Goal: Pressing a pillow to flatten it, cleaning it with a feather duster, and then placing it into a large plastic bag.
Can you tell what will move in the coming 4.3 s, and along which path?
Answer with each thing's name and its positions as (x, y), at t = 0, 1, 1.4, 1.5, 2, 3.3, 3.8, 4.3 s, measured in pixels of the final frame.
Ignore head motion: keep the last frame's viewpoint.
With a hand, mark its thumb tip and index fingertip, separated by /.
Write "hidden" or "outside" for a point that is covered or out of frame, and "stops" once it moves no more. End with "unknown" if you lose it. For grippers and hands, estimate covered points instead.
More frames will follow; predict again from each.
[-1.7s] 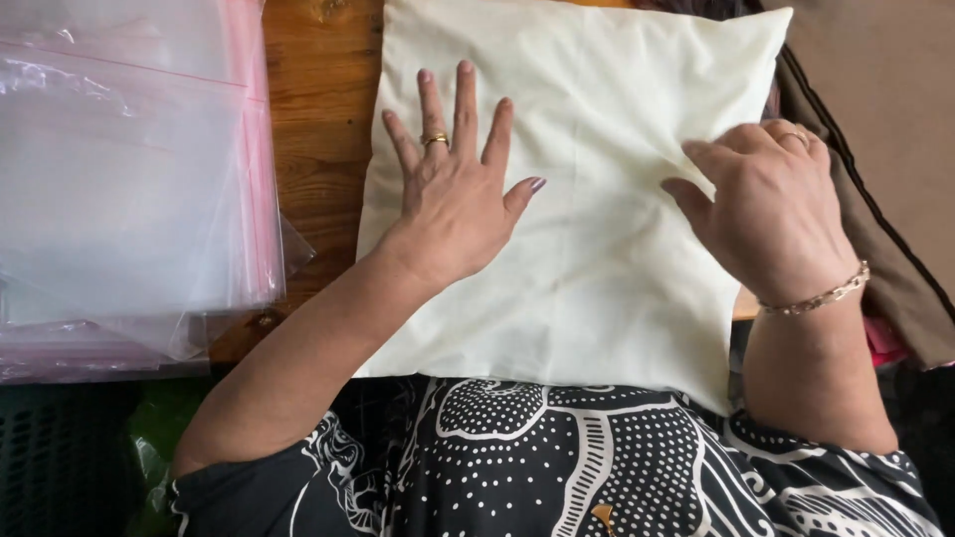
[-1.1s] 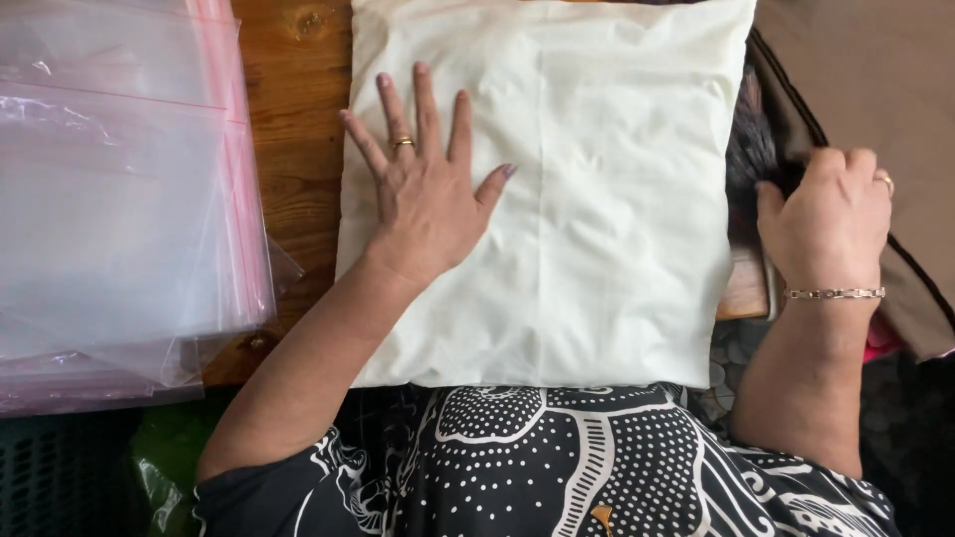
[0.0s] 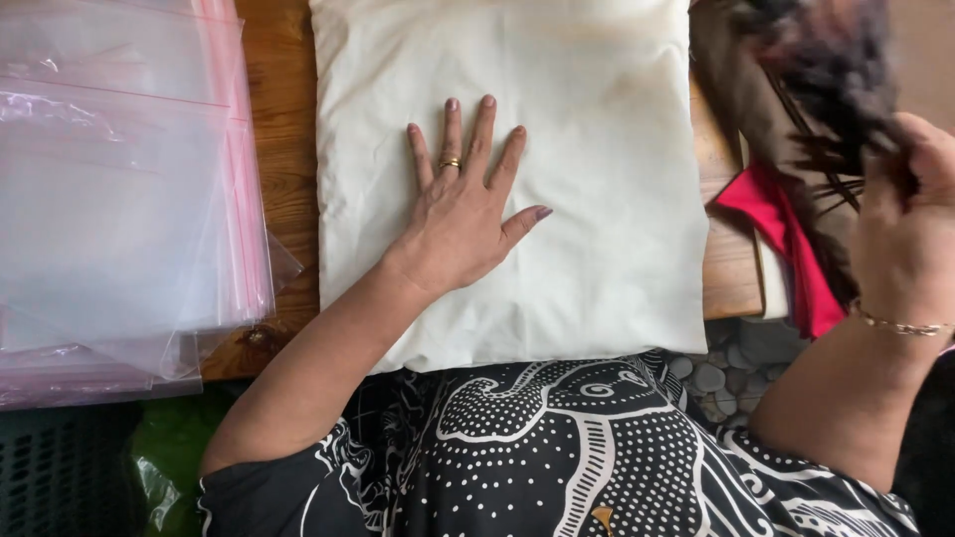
feather duster with orange handle: (843, 97) (604, 132) (669, 121) (552, 191) (658, 108) (583, 196) (747, 75) (720, 89)
left hand: (547, 209)/(519, 126) (495, 143)/(455, 82) (515, 174)/(442, 91) (499, 181)/(478, 118) (573, 256)/(558, 175) (493, 185)/(425, 78) (501, 186)/(459, 127) (432, 129)/(343, 87)
right hand: (856, 149)/(854, 120) (713, 209)/(685, 166) (736, 214)/(719, 170) (676, 243)/(648, 203) (749, 190)/(724, 157) (693, 254)/(677, 239) (779, 188)/(780, 106) (651, 148)/(688, 124)

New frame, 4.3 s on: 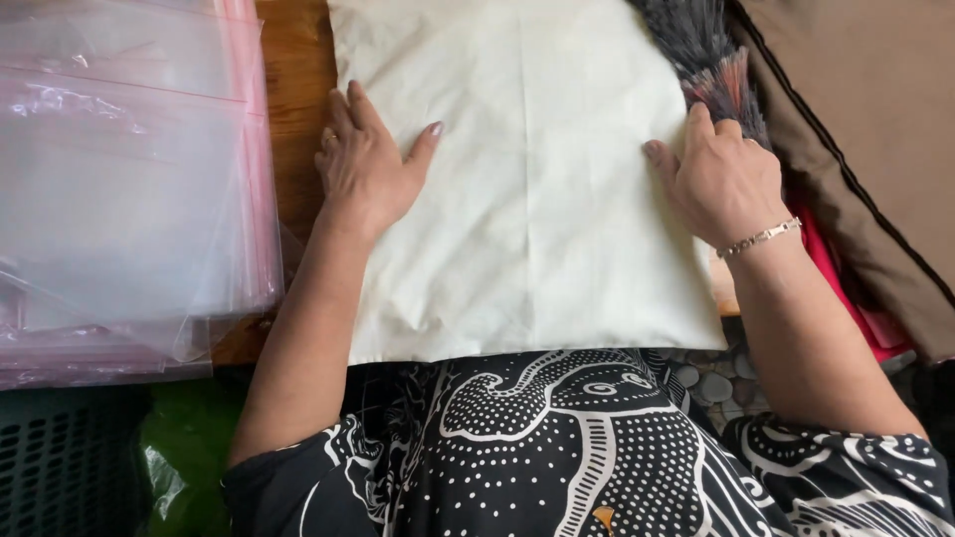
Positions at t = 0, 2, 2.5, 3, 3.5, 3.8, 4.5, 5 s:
cream pillow: (525, 167) (532, 135) (536, 141) (533, 136) (538, 144) (535, 137) (533, 143) (539, 145)
feather duster with orange handle: (724, 90) hidden (647, 246) (674, 57) (706, 66) (677, 82) (551, 178) (529, 176)
left hand: (440, 125)/(356, 83) (456, 100)/(463, 83) (377, 46)/(417, 12) (530, 145)/(501, 81) (584, 213)/(576, 137) (588, 209)/(569, 130) (587, 229)/(551, 154) (583, 223)/(536, 145)

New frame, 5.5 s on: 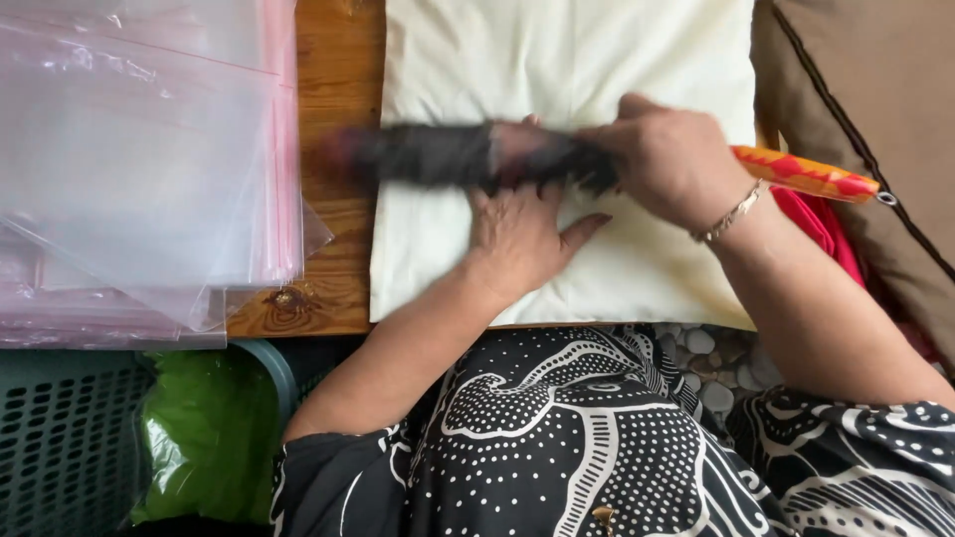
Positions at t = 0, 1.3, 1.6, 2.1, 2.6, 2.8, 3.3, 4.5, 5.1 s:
cream pillow: (567, 131) (527, 139) (517, 140) (567, 139) (577, 140) (561, 137) (572, 182) (573, 169) (562, 177)
feather duster with orange handle: (560, 157) (778, 108) (830, 114) (875, 125) (696, 149) (817, 123) (600, 195) (576, 233) (756, 125)
left hand: (604, 216)/(587, 147) (523, 131)/(438, 84) (561, 141)/(506, 52) (600, 89)/(558, 63) (603, 191)/(545, 110) (590, 204)/(560, 115) (568, 167)/(515, 91) (543, 190)/(474, 58) (537, 131)/(496, 69)
right hand: (610, 156)/(587, 145) (827, 183)/(821, 133) (873, 187)/(868, 137) (899, 199)/(902, 149) (746, 216)/(723, 168) (858, 190)/(852, 144) (697, 254)/(664, 186) (659, 301)/(633, 226) (786, 193)/(807, 143)

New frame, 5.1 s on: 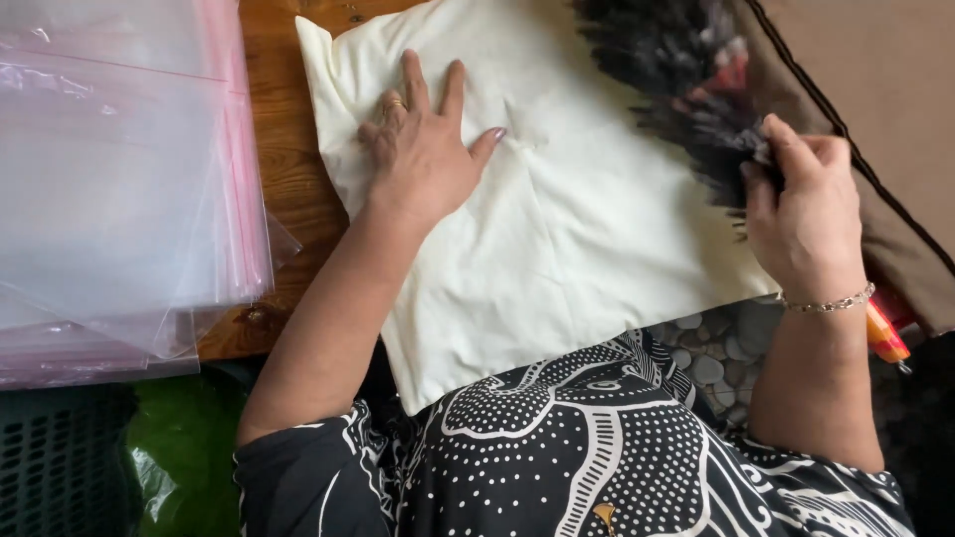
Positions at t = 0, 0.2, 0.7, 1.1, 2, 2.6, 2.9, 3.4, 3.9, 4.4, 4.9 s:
cream pillow: (530, 172) (528, 171) (559, 110) (533, 155) (537, 145) (544, 147) (561, 142) (561, 136) (564, 128) (552, 131) (562, 123)
feather duster with orange handle: (719, 104) (670, 156) (935, 41) (519, 106) (581, 120) (570, 172) (763, 92) (746, 82) (683, 55) (595, 80) (656, 114)
left hand: (500, 126)/(453, 64) (445, 96)/(421, 34) (358, 56)/(346, 91) (449, 166)/(411, 159) (484, 159)/(436, 108) (471, 134)/(452, 116) (471, 122)/(413, 57) (517, 170)/(435, 77) (541, 268)/(549, 183) (505, 105)/(447, 40) (484, 106)/outside
right hand: (754, 171)/(771, 119) (699, 233)/(723, 183) (754, 47)/(756, 20) (598, 134)/(585, 88) (655, 165)/(620, 118) (651, 233)/(624, 170) (801, 169)/(800, 106) (788, 158)/(779, 86) (764, 98)/(730, 57) (681, 135)/(643, 86) (732, 199)/(704, 129)

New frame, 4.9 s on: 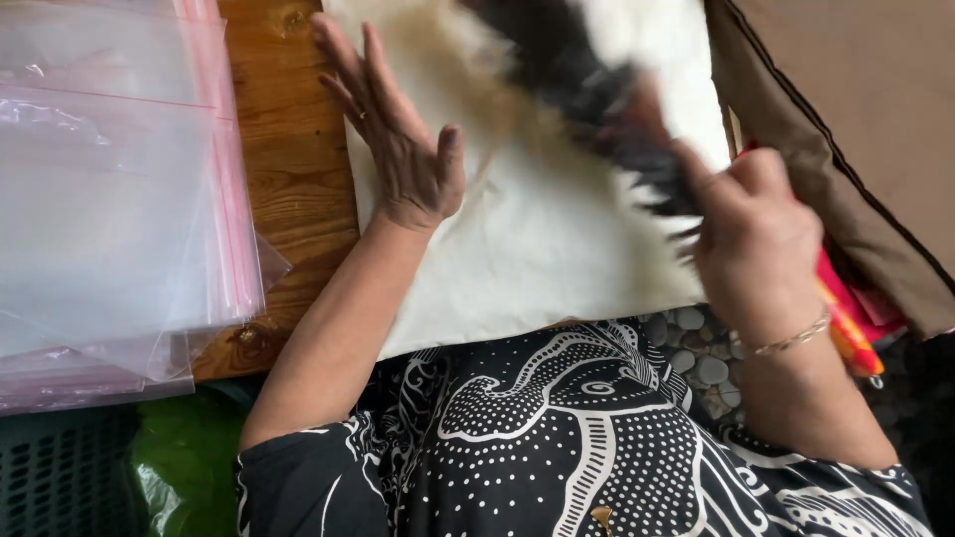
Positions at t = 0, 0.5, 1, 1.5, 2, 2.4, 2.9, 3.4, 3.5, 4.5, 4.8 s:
cream pillow: (540, 142) (540, 142) (550, 131) (549, 146) (538, 148) (511, 141) (508, 137) (531, 106) (544, 122) (527, 124) (559, 132)
feather duster with orange handle: (634, 127) (761, 97) (674, 95) (536, 133) (610, 132) (752, 94) (714, 84) stops
left hand: (459, 129)/(371, 28) (474, 136)/(408, 32) (446, 105)/(436, 80) (405, 103)/(384, 92) (363, 59)/(344, 49) (347, 63)/(261, 21) (406, 140)/(301, 73) (345, 76)/outside (385, 118)/(325, 29) (529, 166)/(491, 87) (558, 187)/(521, 103)
right hand: (714, 209)/(682, 141) (805, 184)/(798, 119) (752, 157)/(722, 110) (626, 193)/(588, 129) (703, 232)/(671, 154) (784, 163)/(776, 102) (660, 145)/(694, 161) (757, 121)/(773, 105) (721, 170)/(767, 125) (658, 113)/(647, 91) (735, 105)/(715, 102)

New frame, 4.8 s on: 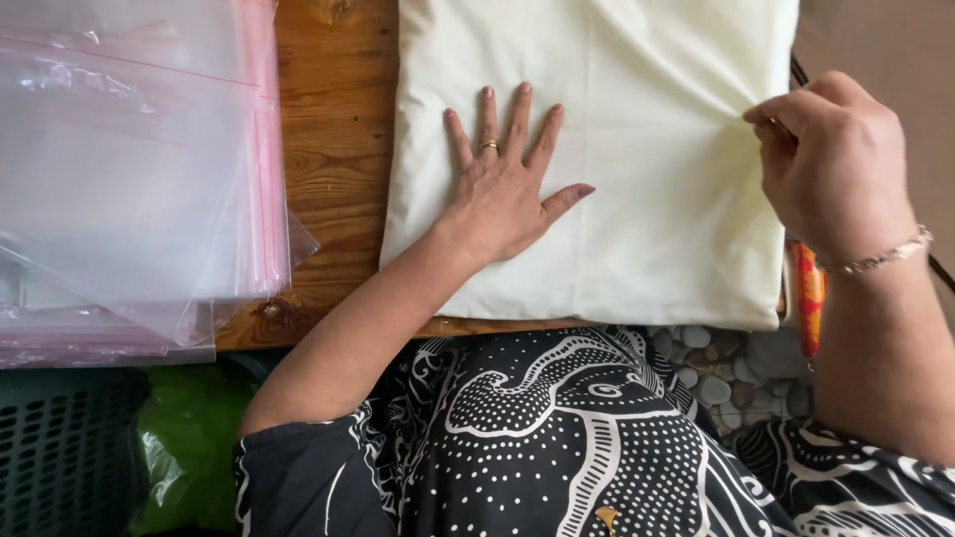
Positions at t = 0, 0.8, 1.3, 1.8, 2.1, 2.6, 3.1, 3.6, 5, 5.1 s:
cream pillow: (591, 137) (600, 142) (599, 144) (599, 144) (599, 144) (599, 144) (599, 144) (599, 144) (602, 195) (650, 168)
clear plastic bag: (131, 172) (131, 172) (131, 172) (158, 155) (222, 125) (380, 94) (410, 97) (364, 117) (308, 125) (304, 116)
left hand: (589, 188)/(558, 105) (551, 168)/(525, 121) (257, 150)/(166, 131) (251, 137)/(259, 145) (292, 100)/(298, 131) (482, 148)/(498, 147) (557, 138)/(526, 109) (426, 94)/(439, 81) (392, 88)/(379, 41) (386, 81)/outside
right hand: (769, 123)/(749, 118) (639, 162)/(661, 94) (529, 213)/(507, 158) (463, 204)/(446, 161) (426, 155)/(415, 100) (503, 57)/(498, 64) (546, 104)/(582, 120) (574, 102)/(583, 132) (619, 226)/(614, 178) (683, 182)/(682, 126)

